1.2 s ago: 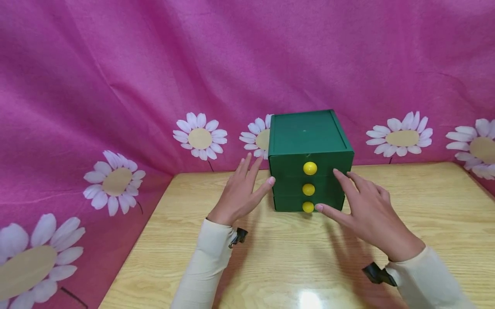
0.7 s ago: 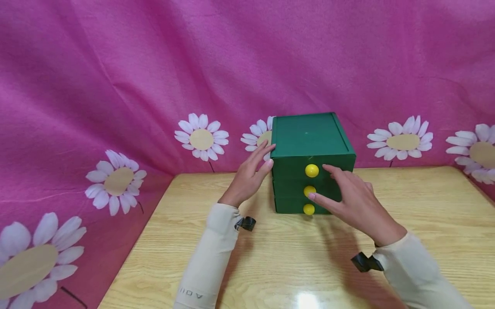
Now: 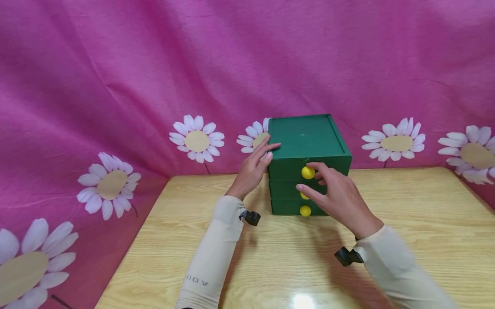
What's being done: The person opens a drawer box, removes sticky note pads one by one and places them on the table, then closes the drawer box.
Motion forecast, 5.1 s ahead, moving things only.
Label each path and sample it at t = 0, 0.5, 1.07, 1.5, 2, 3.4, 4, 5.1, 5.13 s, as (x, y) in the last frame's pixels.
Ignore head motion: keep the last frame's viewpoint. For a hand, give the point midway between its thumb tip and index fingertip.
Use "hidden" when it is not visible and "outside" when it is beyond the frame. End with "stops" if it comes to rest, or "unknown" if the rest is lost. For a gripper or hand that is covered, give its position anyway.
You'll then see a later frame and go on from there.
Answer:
green drawer with yellow knob: (309, 168) (309, 169) (309, 170) (310, 172) (309, 178) (313, 192) (314, 198) (316, 205) (316, 206)
right hand: (303, 177) (303, 173) (304, 173) (305, 176) (305, 182) (307, 196) (309, 203) (309, 212) (309, 212)

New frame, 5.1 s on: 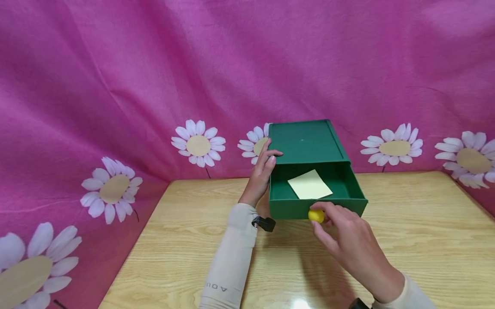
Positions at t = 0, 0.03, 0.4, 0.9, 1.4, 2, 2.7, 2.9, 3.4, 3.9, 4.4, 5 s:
pale yellow sticky note pad: (310, 185) (310, 185) (310, 185) (310, 185) (310, 185) (310, 185) (310, 185) (310, 185) (310, 185) (310, 185) (295, 184) (295, 183)
right hand: (311, 215) (311, 215) (312, 216) (311, 219) (311, 222) (327, 195) (310, 187) (308, 189) (309, 196) (309, 197) (309, 194) (306, 190)

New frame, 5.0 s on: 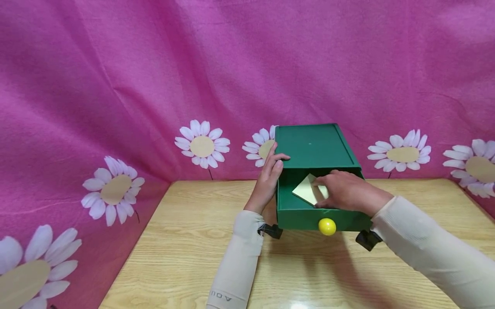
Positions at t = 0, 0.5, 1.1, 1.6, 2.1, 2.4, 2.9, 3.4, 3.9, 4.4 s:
pale yellow sticky note pad: (312, 191) (314, 191) (313, 187) (316, 186) (328, 188) (335, 187) (351, 185) (377, 180) (396, 185) (412, 193)
right hand: (314, 195) (315, 195) (313, 190) (318, 189) (329, 192) (337, 192) (353, 192) (376, 186) (391, 192) (403, 197)

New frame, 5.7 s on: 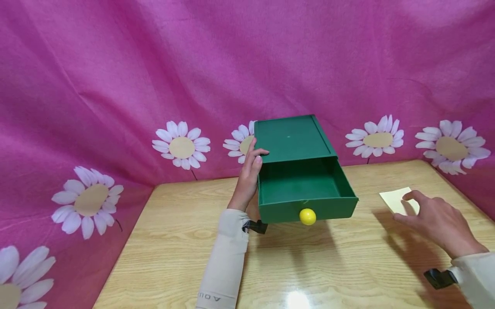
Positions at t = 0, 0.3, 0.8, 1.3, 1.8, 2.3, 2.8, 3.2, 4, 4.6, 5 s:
pale yellow sticky note pad: (401, 202) (405, 206) (408, 211) (408, 215) (407, 217) stops
right hand: (394, 205) (398, 208) (403, 213) (405, 218) (404, 220) (405, 220) (405, 218) (403, 214) (375, 198) (353, 186) (354, 180)

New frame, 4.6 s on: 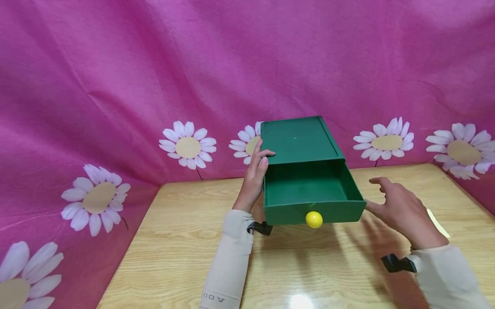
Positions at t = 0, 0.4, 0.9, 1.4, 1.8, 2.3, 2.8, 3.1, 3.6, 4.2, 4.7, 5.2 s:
green drawer with yellow knob: (314, 212) (314, 212) (314, 212) (314, 212) (314, 212) (314, 212) (315, 213) (315, 212) (314, 209) (312, 203) (311, 200) (309, 195)
right hand: (361, 189) (362, 183) (374, 183) (344, 209) (320, 223) (310, 223) (309, 222) (309, 221) (308, 217) (307, 210) (307, 205) (305, 200)

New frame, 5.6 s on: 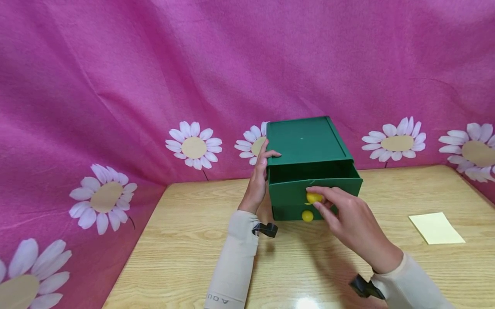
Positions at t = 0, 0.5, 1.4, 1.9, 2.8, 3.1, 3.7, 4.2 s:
green drawer with yellow knob: (315, 192) (314, 188) (312, 181) (312, 178) (310, 174) stops
right hand: (310, 196) (309, 191) (310, 186) (309, 182) (307, 179) stops

